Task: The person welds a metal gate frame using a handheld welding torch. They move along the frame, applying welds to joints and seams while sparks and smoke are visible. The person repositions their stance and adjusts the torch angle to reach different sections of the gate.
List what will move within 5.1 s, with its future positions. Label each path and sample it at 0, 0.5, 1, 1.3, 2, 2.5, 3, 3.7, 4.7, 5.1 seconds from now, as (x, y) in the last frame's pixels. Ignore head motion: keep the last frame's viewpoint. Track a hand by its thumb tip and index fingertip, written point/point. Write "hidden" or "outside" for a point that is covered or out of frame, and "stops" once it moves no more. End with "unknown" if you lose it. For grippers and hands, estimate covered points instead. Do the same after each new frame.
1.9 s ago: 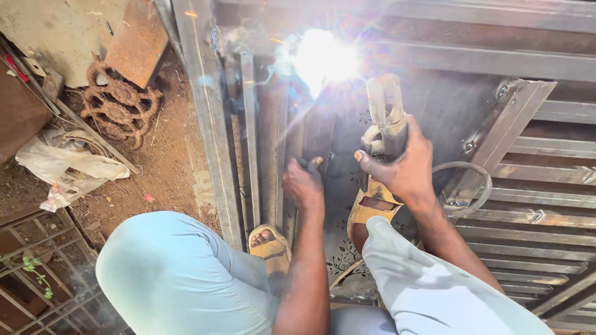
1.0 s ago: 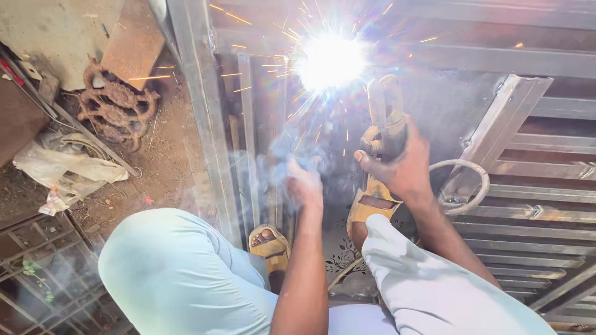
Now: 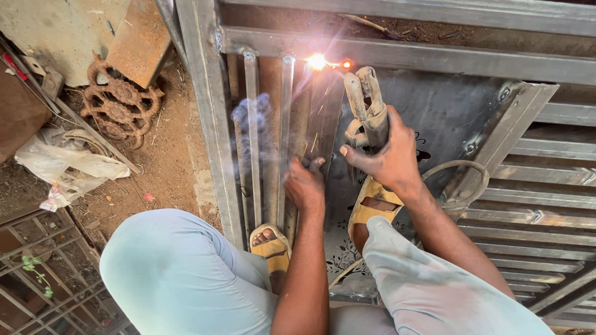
welding electrode holder with cable: (371, 114) (370, 111) (392, 121) (389, 123) (382, 123) (385, 119) stops
left hand: (315, 159)/(301, 162) (320, 159)/(304, 166) (315, 159)/(305, 164) (321, 157)/(306, 165) (351, 169)/(350, 152) stops
right hand: (343, 148)/(365, 115) (343, 146)/(363, 113) (362, 150)/(385, 121) (362, 152)/(383, 123) (355, 147)/(377, 120) (358, 144)/(379, 116) (355, 144)/(377, 116) (353, 145)/(375, 117) (354, 143)/(375, 116) (354, 142)/(376, 111)

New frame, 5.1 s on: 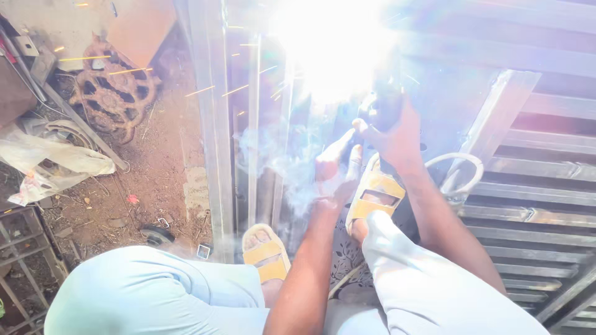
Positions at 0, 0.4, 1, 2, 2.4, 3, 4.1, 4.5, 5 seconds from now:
welding electrode holder with cable: (384, 95) (375, 88) (373, 88) (362, 84) (366, 83) (362, 83) (380, 88) stops
left hand: (358, 147)/(352, 128) (350, 144)/(345, 131) (349, 147)/(343, 128) (345, 140)/(341, 130) (345, 141)/(339, 124) (344, 143)/(341, 126) (356, 142)/(351, 125) stops
right hand: (357, 121)/(379, 89) (348, 119)/(367, 84) (345, 118)/(365, 84) (340, 116)/(356, 81) (342, 117)/(360, 80) (338, 116)/(353, 75) (355, 116)/(379, 93) (355, 113)/(378, 95) (355, 114)/(377, 88)

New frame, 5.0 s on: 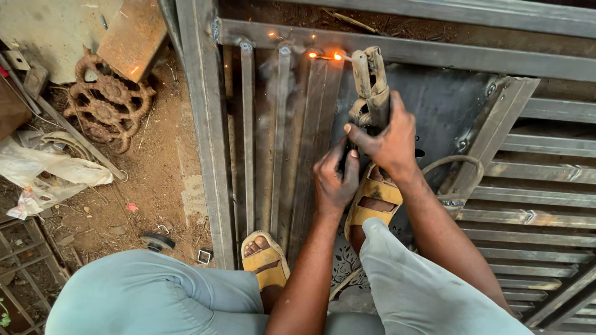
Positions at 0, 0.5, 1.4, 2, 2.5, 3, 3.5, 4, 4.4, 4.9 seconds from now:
welding electrode holder with cable: (374, 95) (371, 95) (354, 88) (352, 89) (350, 89) (367, 91) (369, 93) (357, 89) (351, 86) (338, 91)
left hand: (352, 150)/(346, 133) (350, 149)/(346, 132) (340, 146)/(337, 138) (339, 146)/(332, 129) (338, 146)/(332, 130) (345, 147)/(339, 131) (347, 146)/(343, 129) (341, 146)/(333, 131) (337, 143)/(327, 129) (332, 143)/(326, 127)
right hand: (350, 123)/(371, 97) (347, 123)/(368, 101) (333, 120)/(355, 90) (333, 122)/(350, 93) (330, 120)/(351, 94) (341, 119)/(370, 93) (345, 119)/(366, 89) (335, 118)/(369, 89) (329, 115)/(364, 89) (324, 125)/(353, 86)

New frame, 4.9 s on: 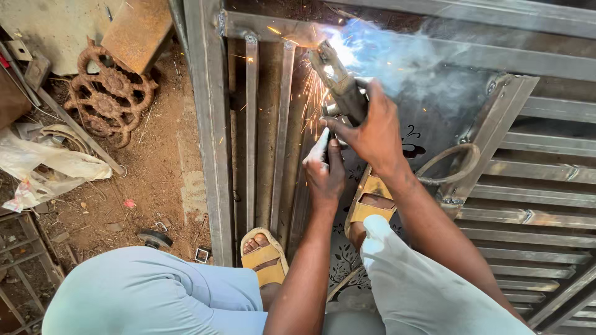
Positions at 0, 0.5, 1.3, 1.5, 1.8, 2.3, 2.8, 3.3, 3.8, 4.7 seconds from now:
welding electrode holder with cable: (342, 86) (314, 101) (339, 99) (339, 98) (329, 91) (337, 96) (327, 89) (327, 92) (320, 90) (317, 91)
left hand: (334, 138)/(328, 122) (318, 145)/(322, 136) (329, 137)/(334, 135) (329, 137)/(334, 130) (328, 136)/(334, 131) (329, 136)/(333, 131) (326, 136)/(329, 132) (323, 135)/(329, 131) (322, 133)/(328, 128) (321, 134)/(327, 134)
right hand: (327, 119)/(357, 80) (328, 143)/(334, 95) (344, 135)/(360, 95) (345, 136)/(363, 97) (342, 138)/(358, 96) (346, 135)/(361, 95) (340, 137)/(356, 93) (337, 132)/(353, 90) (336, 135)/(349, 91) (333, 138)/(346, 96)

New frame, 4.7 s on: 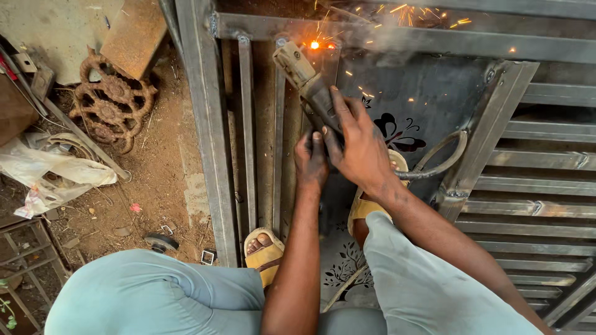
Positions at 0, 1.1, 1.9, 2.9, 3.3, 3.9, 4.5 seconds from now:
welding electrode holder with cable: (311, 87) (322, 83) (334, 93) (325, 94) (312, 85) (326, 92) (366, 74)
left hand: (318, 131)/(325, 131) (325, 130)/(331, 130) (326, 130)/(332, 130) (322, 128)/(328, 121) (319, 127)/(329, 125) (321, 128)/(328, 127) (366, 133)/(350, 111)
right hand: (328, 133)/(338, 90) (337, 134)/(353, 92) (341, 125)/(354, 82) (333, 123)/(342, 94) (330, 127)/(341, 86) (333, 123)/(346, 79) (370, 109)/(386, 80)

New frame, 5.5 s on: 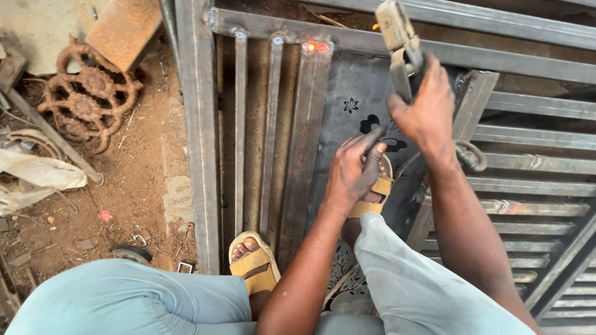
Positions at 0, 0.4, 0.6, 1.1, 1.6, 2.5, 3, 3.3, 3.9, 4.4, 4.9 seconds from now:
welding electrode holder with cable: (402, 52) (409, 47) (409, 47) (414, 46) (580, 132) outside outside (537, 193) (489, 162) (462, 147) (457, 169)
long welding electrode rod: hidden hidden hidden hidden hidden outside (506, 84) (487, 118) (434, 100) (376, 84) (405, 66)
left hand: (383, 145)/(381, 128) (379, 148)/(378, 133) (375, 147)/(374, 132) (368, 145)/(366, 131) (434, 60)/(423, 48) outside (489, 72)/(499, 67) (463, 117)/(499, 109) (484, 108)/(492, 104) (431, 145)/(435, 131) (409, 192)/(416, 181)
right hand: (392, 95)/(428, 52) (397, 86)/(434, 56) (398, 86)/(433, 58) (400, 79)/(429, 60) (542, 151)/(562, 137) (563, 216)/(581, 193) (560, 253)/(570, 208) (515, 230)/(508, 182) (469, 199)/(474, 161) (449, 176)/(457, 150) (412, 194)/(454, 160)

